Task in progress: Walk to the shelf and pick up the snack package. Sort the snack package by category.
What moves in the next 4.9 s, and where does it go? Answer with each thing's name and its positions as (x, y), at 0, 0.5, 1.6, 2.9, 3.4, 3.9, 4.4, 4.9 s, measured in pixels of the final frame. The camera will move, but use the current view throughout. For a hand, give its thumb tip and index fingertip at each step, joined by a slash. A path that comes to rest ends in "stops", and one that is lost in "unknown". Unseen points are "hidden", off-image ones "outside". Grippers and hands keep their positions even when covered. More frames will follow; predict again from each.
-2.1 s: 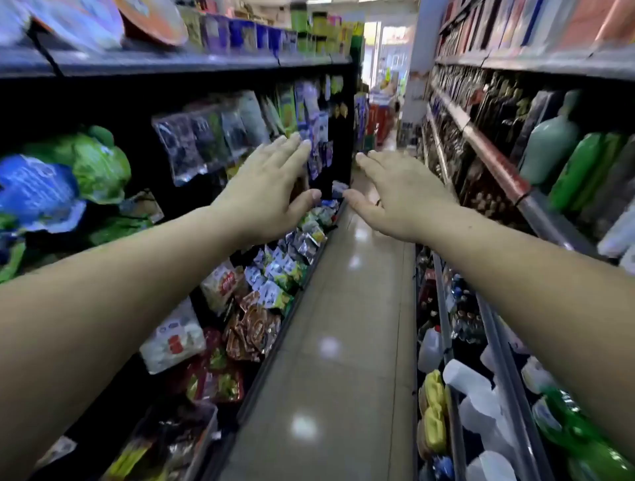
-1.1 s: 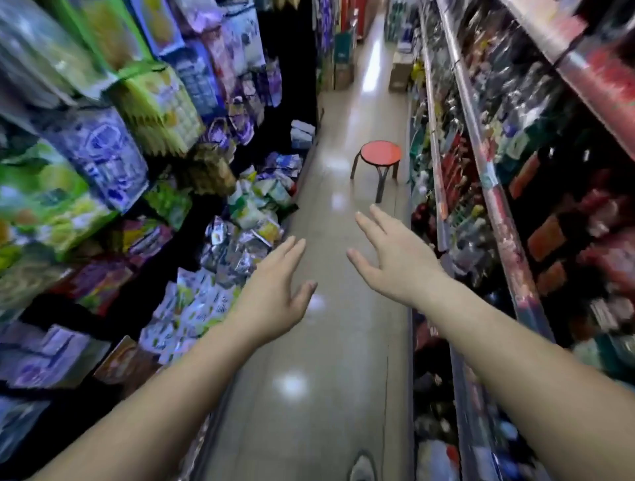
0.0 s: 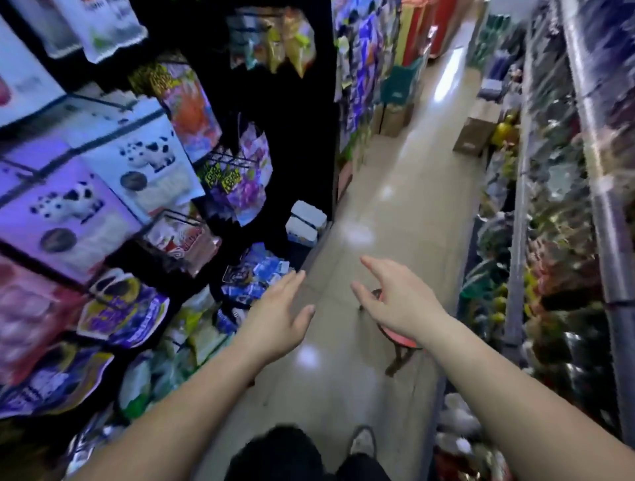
blue and white snack sachet: hidden hidden hidden hidden (278, 241) (278, 241) (279, 250) (275, 257)
left hand: (310, 298)/(298, 264) (295, 173)/(278, 162) (300, 175)/(286, 180) (288, 254)/(274, 253) (279, 257)/(267, 257) (281, 267)/(265, 267) (271, 275)/(256, 278) (273, 278)/(267, 284)
right hand: (355, 278)/(363, 250) (318, 154)/(319, 148) (308, 170)/(300, 174) (284, 247)/(279, 245) (274, 251)/(273, 252) (283, 249)/(281, 246) (277, 262)/(272, 259) (274, 270)/(264, 259)

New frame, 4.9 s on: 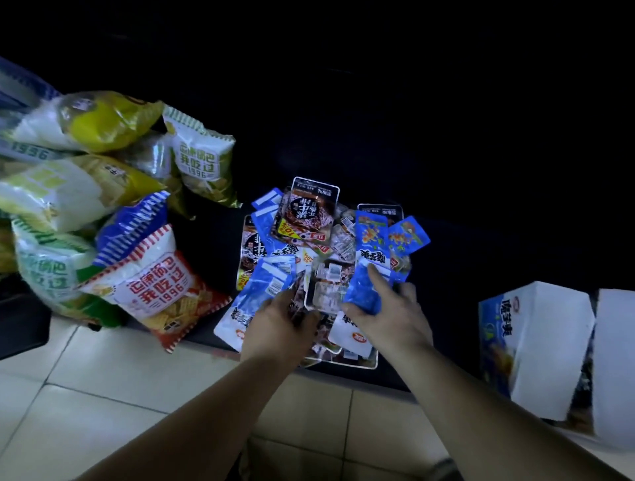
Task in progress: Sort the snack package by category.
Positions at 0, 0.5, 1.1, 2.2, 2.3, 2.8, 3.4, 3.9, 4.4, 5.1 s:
black snack packet: (330, 286) (332, 288) (292, 298) (444, 300) (448, 307) (436, 326) (460, 316) (466, 332) (481, 332) (481, 332)
black snack packet: hidden hidden hidden hidden (301, 312) (301, 312) (301, 312) (301, 312) (301, 312) (273, 303)
blue and white snack sachet: (361, 303) (366, 306) (362, 333) hidden hidden (384, 307) (384, 307) (384, 307) (384, 307) (354, 285)
blue and white snack sachet: hidden hidden hidden hidden hidden (316, 289) (316, 289) (316, 289) (303, 283) (292, 266)
left hand: (317, 309)/(301, 294) (322, 295)/(310, 293) (256, 267)/(247, 264) (406, 304)/(389, 255) (420, 319)/(404, 277) (411, 341)/(430, 325) (308, 323)/(285, 291) (408, 344)/(396, 312) (325, 345)/(311, 287) (292, 316)/(261, 278)
right hand: (345, 301)/(374, 261) (351, 301)/(371, 267) (325, 268)/(336, 250) (486, 307)/(487, 258) (486, 314)/(491, 263) (441, 331)/(453, 282) (386, 342)/(388, 308) (477, 350)/(477, 315) (404, 337)/(411, 295) (343, 283)/(362, 250)

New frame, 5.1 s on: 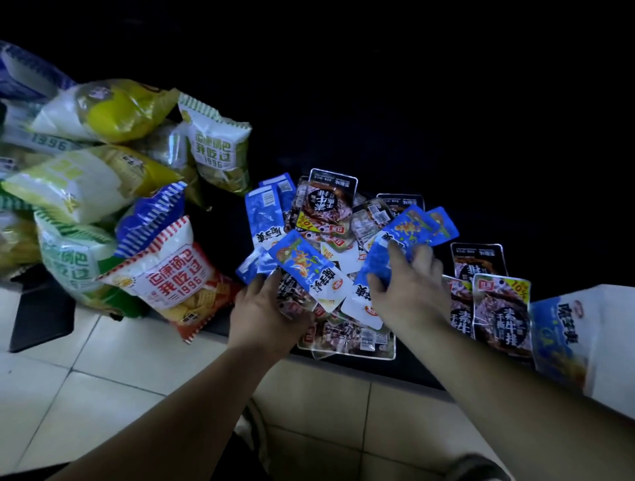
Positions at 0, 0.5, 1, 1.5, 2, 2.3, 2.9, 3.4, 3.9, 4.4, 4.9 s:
black snack packet: (293, 296) (284, 284) (280, 271) (297, 281) (411, 268) (475, 302) (526, 317) (508, 317) stops
black snack packet: hidden hidden (342, 329) (356, 304) (496, 242) (503, 276) (529, 253) stops
bunch of black snack packets: hidden hidden hidden (354, 336) (354, 336) (354, 336) (354, 336) (348, 312) (339, 288) (319, 279) (398, 264)
blue and white snack sachet: (375, 278) (380, 257) (386, 238) stops
left hand: (311, 309)/(278, 270) (289, 294)/(270, 262) (249, 230)/(251, 216) (263, 269)/(258, 247) (371, 281)/(367, 247) (430, 295)/(439, 273) (362, 323)/(358, 300) (342, 345)/(326, 275) (326, 307)/(319, 295) (302, 313)/(308, 283) (369, 271)/(318, 217)
right hand: (363, 275)/(382, 242) (356, 298)/(361, 258) (354, 348)/(350, 295) (400, 317)/(385, 299) (553, 265)/(553, 213) (557, 290)/(548, 254) (449, 327)/(461, 303) (340, 343)/(351, 264) (343, 312)/(346, 257) (351, 302)/(334, 286) (421, 254)/(410, 215)

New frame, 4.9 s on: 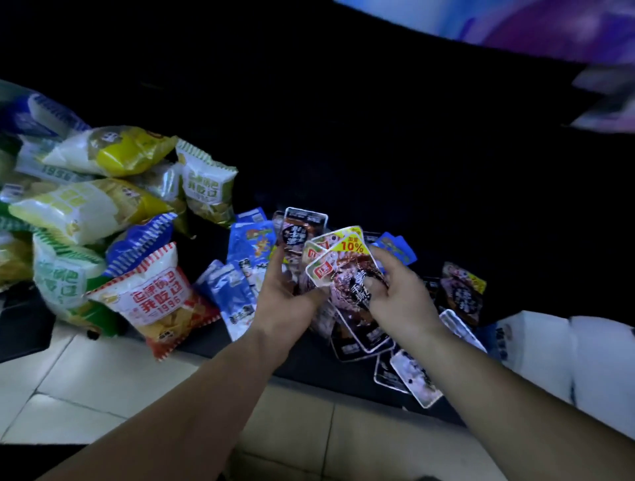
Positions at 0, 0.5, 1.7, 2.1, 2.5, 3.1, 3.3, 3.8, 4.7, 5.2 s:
bunch of black snack packets: (349, 288) (440, 308) (437, 283) (437, 283) (437, 283) (437, 283) (437, 283) hidden hidden hidden
black snack packet: (301, 232) (301, 232) (300, 231) (302, 263) (313, 300) (307, 259) (344, 272) (447, 275) stops
bunch of black snack packets: hidden hidden hidden (327, 237) (327, 237) (327, 237) (327, 237) (325, 246) (294, 243) (375, 276)
blue and white snack sachet: (347, 268) (347, 268) (347, 268) (347, 268) (350, 271) (312, 312) stops
blue and white snack sachet: (384, 252) (384, 252) (384, 252) (395, 263) (389, 256) stops
left hand: (326, 294)/(287, 247) (434, 335)/(428, 287) (300, 283)/(307, 240) (313, 296)/(313, 262) (318, 310)/(309, 258) (292, 259)/(291, 241) (318, 267)/(316, 250) (298, 268)/(291, 247) (276, 224)/(278, 209) (327, 265)/(325, 254)
right hand: (369, 280)/(361, 248) (454, 311)/(464, 264) (353, 303)/(363, 267) (371, 300)/(386, 276) (341, 289)/(361, 259) (311, 281)/(324, 234) (333, 292)/(347, 246) (404, 294)/(414, 274) (334, 279)/(339, 270) (379, 267)/(390, 261)

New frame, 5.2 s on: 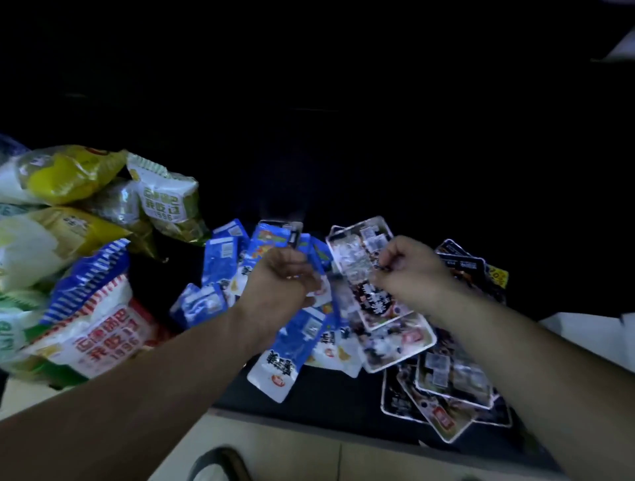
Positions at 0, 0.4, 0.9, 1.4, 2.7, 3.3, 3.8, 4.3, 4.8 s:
bunch of black snack packets: (372, 283) (459, 282) (459, 282) (459, 282) (459, 282) hidden hidden hidden hidden
black snack packet: (283, 228) (283, 228) (283, 228) (272, 249) (251, 304) (262, 295) (400, 307) (433, 308) (418, 292)
black snack packet: (353, 242) (353, 242) (343, 247) (335, 267) (337, 269) (364, 238) (441, 263) (432, 254) (432, 254)
blue and white snack sachet: (288, 352) (288, 352) (288, 352) (288, 352) (288, 352) (288, 352) (288, 352) (288, 352) (253, 353)
blue and white snack sachet: (205, 305) (205, 305) (205, 305) (205, 305) (205, 305) (205, 305) (205, 305) (205, 305) (195, 316)
left hand: (309, 279)/(304, 268) (349, 328)/(359, 286) (309, 323)/(318, 289) (285, 287)/(263, 258) (246, 335)/(241, 299) (257, 320)/(255, 293) (400, 327)/(369, 275) (324, 401)/(333, 351) (266, 388)/(257, 319)
right hand: (372, 275)/(384, 267) (388, 307)/(385, 268) (335, 282)/(342, 252) (319, 286)/(344, 255) (318, 295)/(338, 235) (373, 230)/(384, 193) (463, 285)/(479, 243) (393, 348)/(399, 319) (304, 364)/(330, 287)

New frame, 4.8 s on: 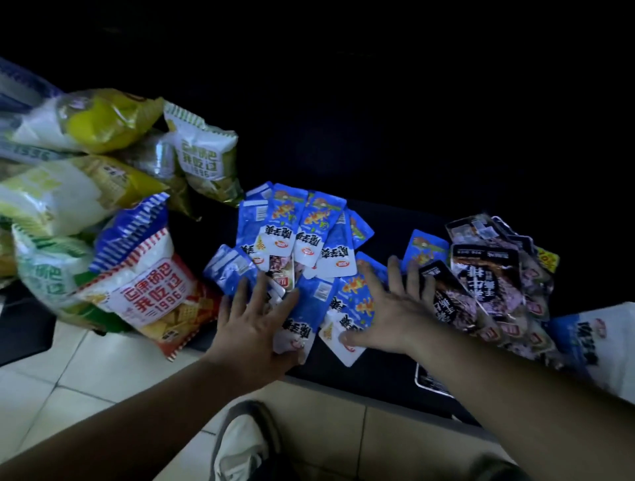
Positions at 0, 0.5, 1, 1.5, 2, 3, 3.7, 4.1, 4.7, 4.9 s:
black snack packet: hidden hidden hidden hidden (305, 266) (310, 267) (351, 299) (540, 299) (517, 305) (517, 305)
black snack packet: hidden hidden hidden hidden hidden hidden (324, 309) (429, 318) (419, 322) (416, 316)
blue and white snack sachet: (303, 317) (301, 272) (320, 289) (313, 307) (329, 310) (338, 324) hidden hidden hidden hidden
blue and white snack sachet: (241, 276) (253, 279) (261, 270) hidden hidden hidden hidden (260, 306) stops
left hand: (304, 352)/(295, 285) (330, 337)/(332, 287) (312, 317)/(301, 259) (284, 291)/(280, 284) (298, 278)/(278, 240) (294, 265)/(282, 235) (331, 287)/(317, 287) (400, 339)/(406, 307) (373, 350)/(391, 307) (352, 336)/(372, 293)
right hand: (340, 332)/(369, 258) (356, 322)/(396, 255) (341, 319)/(365, 248) (301, 304)/(297, 252) (316, 284)/(316, 230) (320, 286)/(333, 239) (361, 275)/(362, 258) (538, 297)/(523, 264) (418, 326)/(418, 269) (414, 341)/(412, 292)

